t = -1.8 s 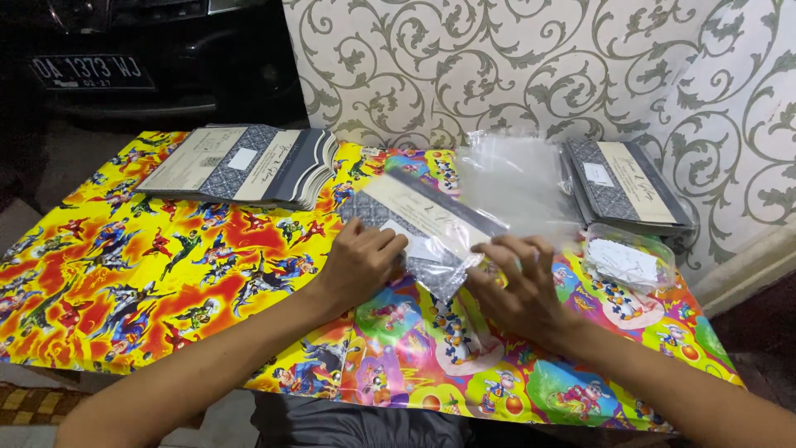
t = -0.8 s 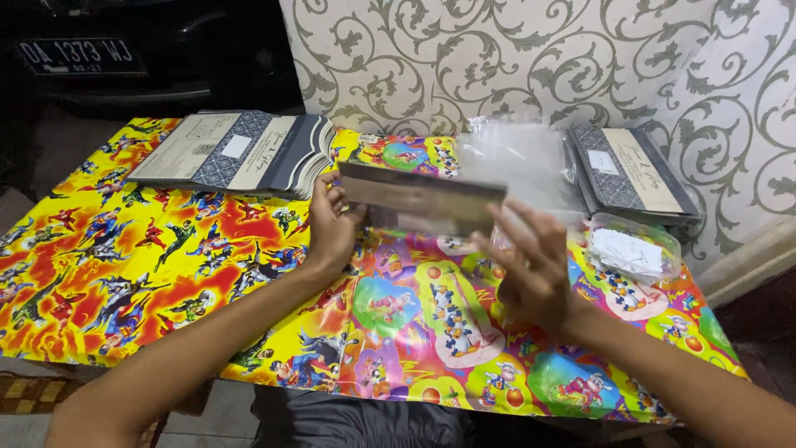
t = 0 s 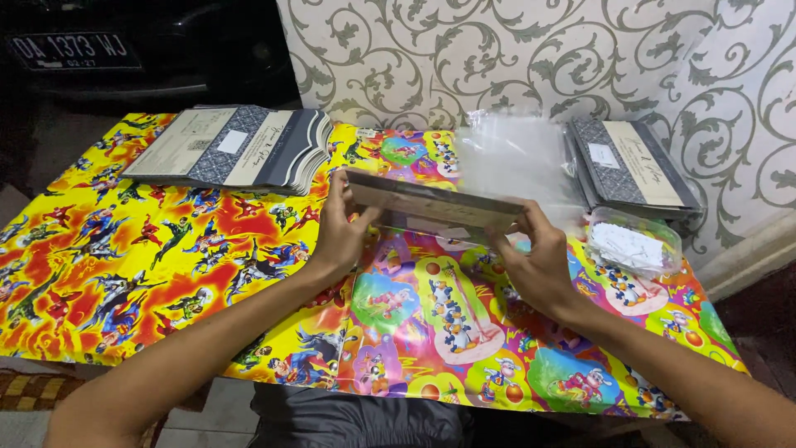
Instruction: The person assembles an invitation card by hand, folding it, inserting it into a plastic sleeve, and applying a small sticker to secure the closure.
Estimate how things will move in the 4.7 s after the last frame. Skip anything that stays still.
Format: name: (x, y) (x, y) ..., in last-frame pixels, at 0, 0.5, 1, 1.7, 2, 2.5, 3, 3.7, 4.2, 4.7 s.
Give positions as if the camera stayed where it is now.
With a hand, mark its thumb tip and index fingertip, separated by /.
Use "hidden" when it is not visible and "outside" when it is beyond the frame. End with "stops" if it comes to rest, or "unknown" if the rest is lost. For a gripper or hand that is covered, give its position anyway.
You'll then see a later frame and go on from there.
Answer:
invitation card in clear plastic sleeve: (432, 210) (435, 212) (440, 211) (447, 208) (440, 214) (426, 207) (421, 204) (529, 148) (611, 164) (625, 164)
left hand: (381, 206)/(369, 178) (382, 207)/(372, 188) (386, 211)/(378, 191) (385, 203)/(384, 198) (381, 203)/(379, 195) (372, 196)/(367, 189) (362, 194)/(361, 184) (396, 217)/(380, 173) (401, 244)/(398, 228) (400, 242)/(397, 229)
right hand: (486, 228)/(493, 206) (494, 226)/(497, 211) (492, 233)/(497, 210) (501, 229)/(502, 203) (481, 232)/(487, 212) (516, 223)/(533, 186) (485, 258)/(464, 265) (523, 210)/(522, 216) (587, 196)/(591, 179) (571, 192)/(595, 180)

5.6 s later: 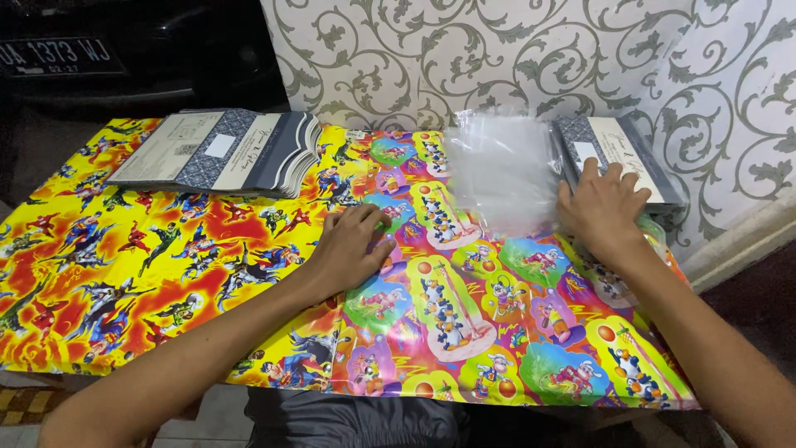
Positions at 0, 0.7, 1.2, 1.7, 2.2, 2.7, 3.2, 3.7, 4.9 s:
left hand: (392, 243)/(389, 228) (396, 241)/(390, 228) (396, 241)/(388, 227) (396, 241)/(389, 227) (368, 207)/(363, 193) (300, 176)/(291, 149) (292, 186)/(288, 150) (292, 174)/(286, 151) (281, 188)/(283, 157)
right hand: (564, 185)/(590, 177) (551, 184)/(578, 178) (547, 187)/(585, 178) (541, 190)/(579, 176) (437, 301)/(448, 306) (450, 279)/(463, 286) (449, 280)/(462, 288) (450, 277)/(464, 285) (447, 277)/(454, 278)

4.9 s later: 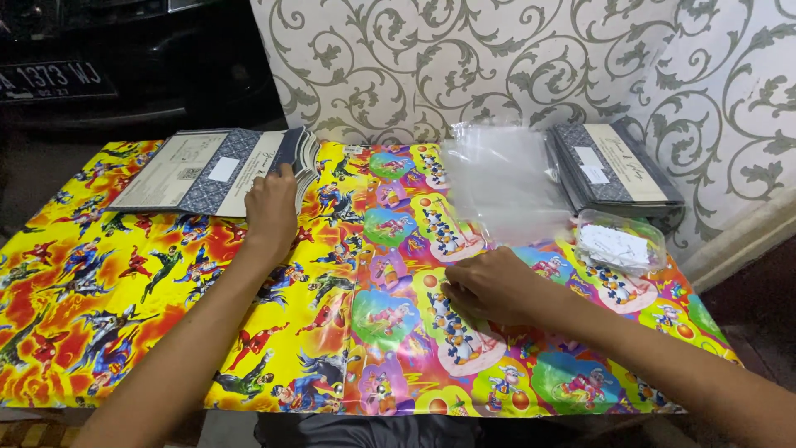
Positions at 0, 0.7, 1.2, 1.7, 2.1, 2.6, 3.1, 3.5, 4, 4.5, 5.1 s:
grey and cream folding invitation card: (214, 171) (212, 172) (265, 187) (396, 227) (407, 228) (419, 188) (423, 191) (413, 197) (413, 243) (402, 244) (414, 253)
left hand: (281, 206)/(283, 175) (281, 191)/(283, 168) (345, 210)/(343, 209) (429, 296)/(436, 288) (390, 283)/(398, 243) (327, 180)/(325, 174) (350, 199)/(351, 213) (311, 186)/(353, 185) (391, 233)/(372, 211) (372, 213)/(368, 216) (371, 215)/(367, 218)
right hand: (452, 289)/(460, 290) (437, 253)/(447, 258) (429, 255)/(430, 251) (447, 247)/(417, 224) (445, 242)/(433, 218) (507, 183)/(499, 177) (481, 192)/(481, 184) (471, 198)/(470, 204) (458, 211)/(439, 231) (450, 245)/(439, 236) (462, 245)/(461, 212)

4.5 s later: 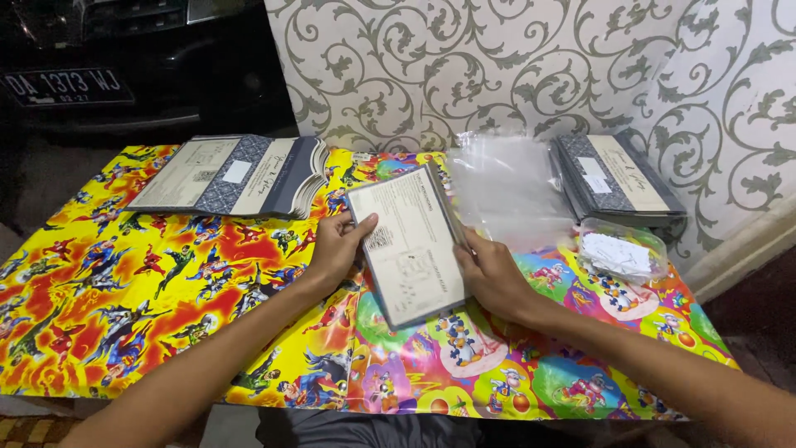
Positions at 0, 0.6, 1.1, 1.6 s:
grey and cream folding invitation card: (409, 245) (419, 255) (418, 312) (440, 342)
left hand: (380, 216)/(376, 220) (380, 218)/(375, 221) (402, 245)/(399, 244) (422, 257)/(398, 273)
right hand: (455, 248)/(445, 240) (468, 249)/(467, 217) (450, 275)/(446, 266) (434, 272)/(442, 295)

